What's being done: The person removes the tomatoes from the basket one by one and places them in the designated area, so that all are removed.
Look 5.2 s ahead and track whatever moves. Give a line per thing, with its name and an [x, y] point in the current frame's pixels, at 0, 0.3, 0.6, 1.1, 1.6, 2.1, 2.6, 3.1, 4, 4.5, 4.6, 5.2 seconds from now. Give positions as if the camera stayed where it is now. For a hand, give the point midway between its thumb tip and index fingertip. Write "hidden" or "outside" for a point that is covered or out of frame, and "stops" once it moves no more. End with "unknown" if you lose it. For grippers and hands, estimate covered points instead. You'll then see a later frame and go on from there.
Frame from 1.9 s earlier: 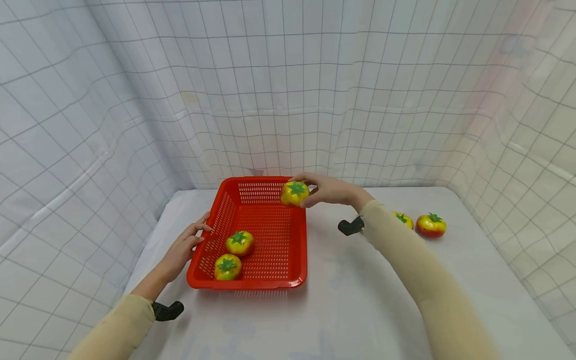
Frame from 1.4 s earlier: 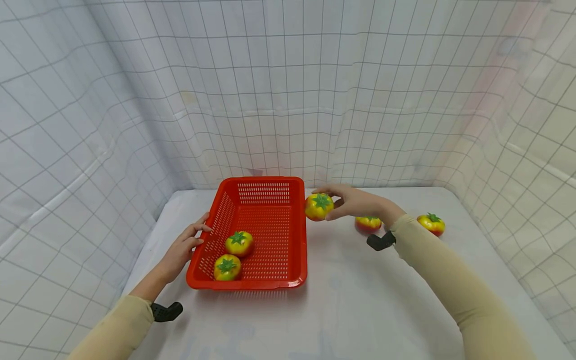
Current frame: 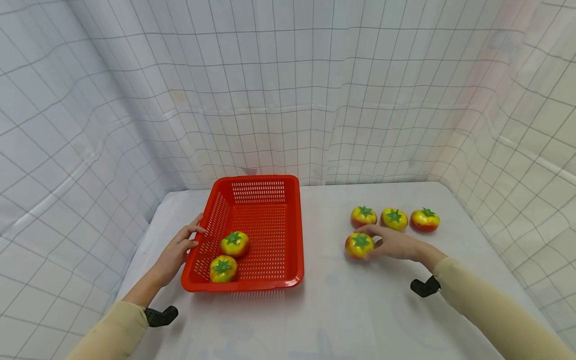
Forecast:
right hand: [351, 244] [355, 247] [358, 246] [359, 246] [359, 245] [360, 246] [363, 247] [374, 239] [342, 213] [306, 208] [300, 209] [276, 208]

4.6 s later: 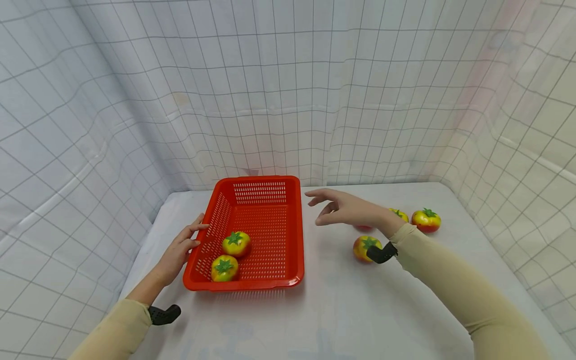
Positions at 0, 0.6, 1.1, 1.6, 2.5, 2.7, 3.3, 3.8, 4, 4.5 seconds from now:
right hand: [302, 209] [277, 208] [253, 206] [235, 212] [223, 223] [223, 227] [226, 235] [227, 238] stops

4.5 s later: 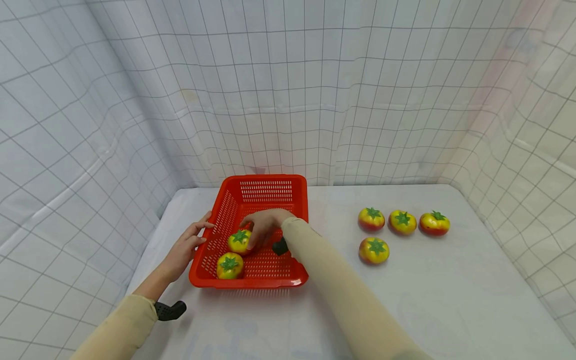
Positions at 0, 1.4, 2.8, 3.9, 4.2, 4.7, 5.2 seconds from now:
yellow-red tomato: [240, 242] [240, 242] [251, 230] [306, 210] [322, 210] [349, 217] [371, 223]
right hand: [234, 238] [235, 241] [246, 230] [299, 210] [316, 211] [344, 217] [365, 223]

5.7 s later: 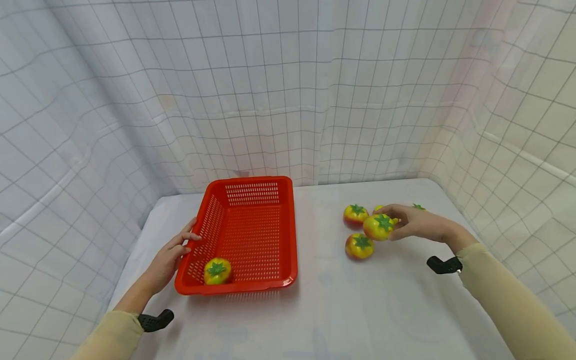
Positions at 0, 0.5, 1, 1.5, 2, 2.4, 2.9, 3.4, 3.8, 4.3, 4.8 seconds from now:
yellow-red tomato: [378, 227] [391, 237] [392, 243] stops
right hand: [373, 227] [387, 236] [386, 243] [386, 246] [385, 246] [390, 244] [392, 244] [397, 241] [400, 226] [344, 216] [281, 221]

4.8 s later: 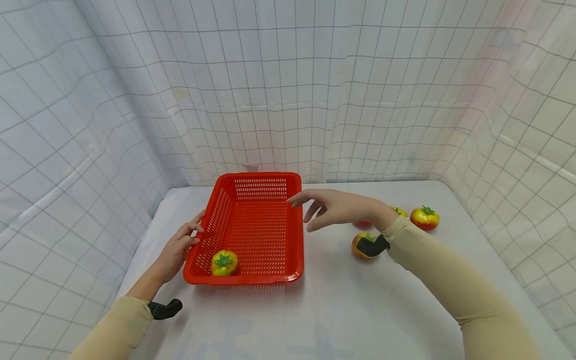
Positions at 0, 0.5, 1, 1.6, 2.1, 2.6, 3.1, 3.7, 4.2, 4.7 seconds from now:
right hand: [289, 217] [255, 221] [237, 225] [224, 240] [218, 250] [218, 258] [218, 260] stops

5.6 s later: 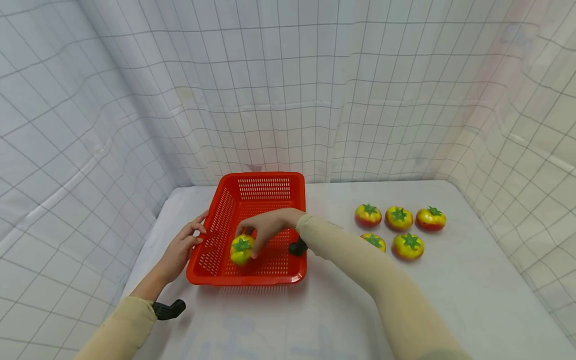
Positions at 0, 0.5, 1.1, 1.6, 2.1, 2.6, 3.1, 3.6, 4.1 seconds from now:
yellow-red tomato: [243, 250] [258, 226] [308, 206] [348, 206] [406, 207] [438, 228] [444, 242] [446, 247] [443, 246]
right hand: [236, 249] [252, 224] [300, 204] [341, 204] [398, 208] [430, 227] [437, 240] [439, 245] [439, 245]

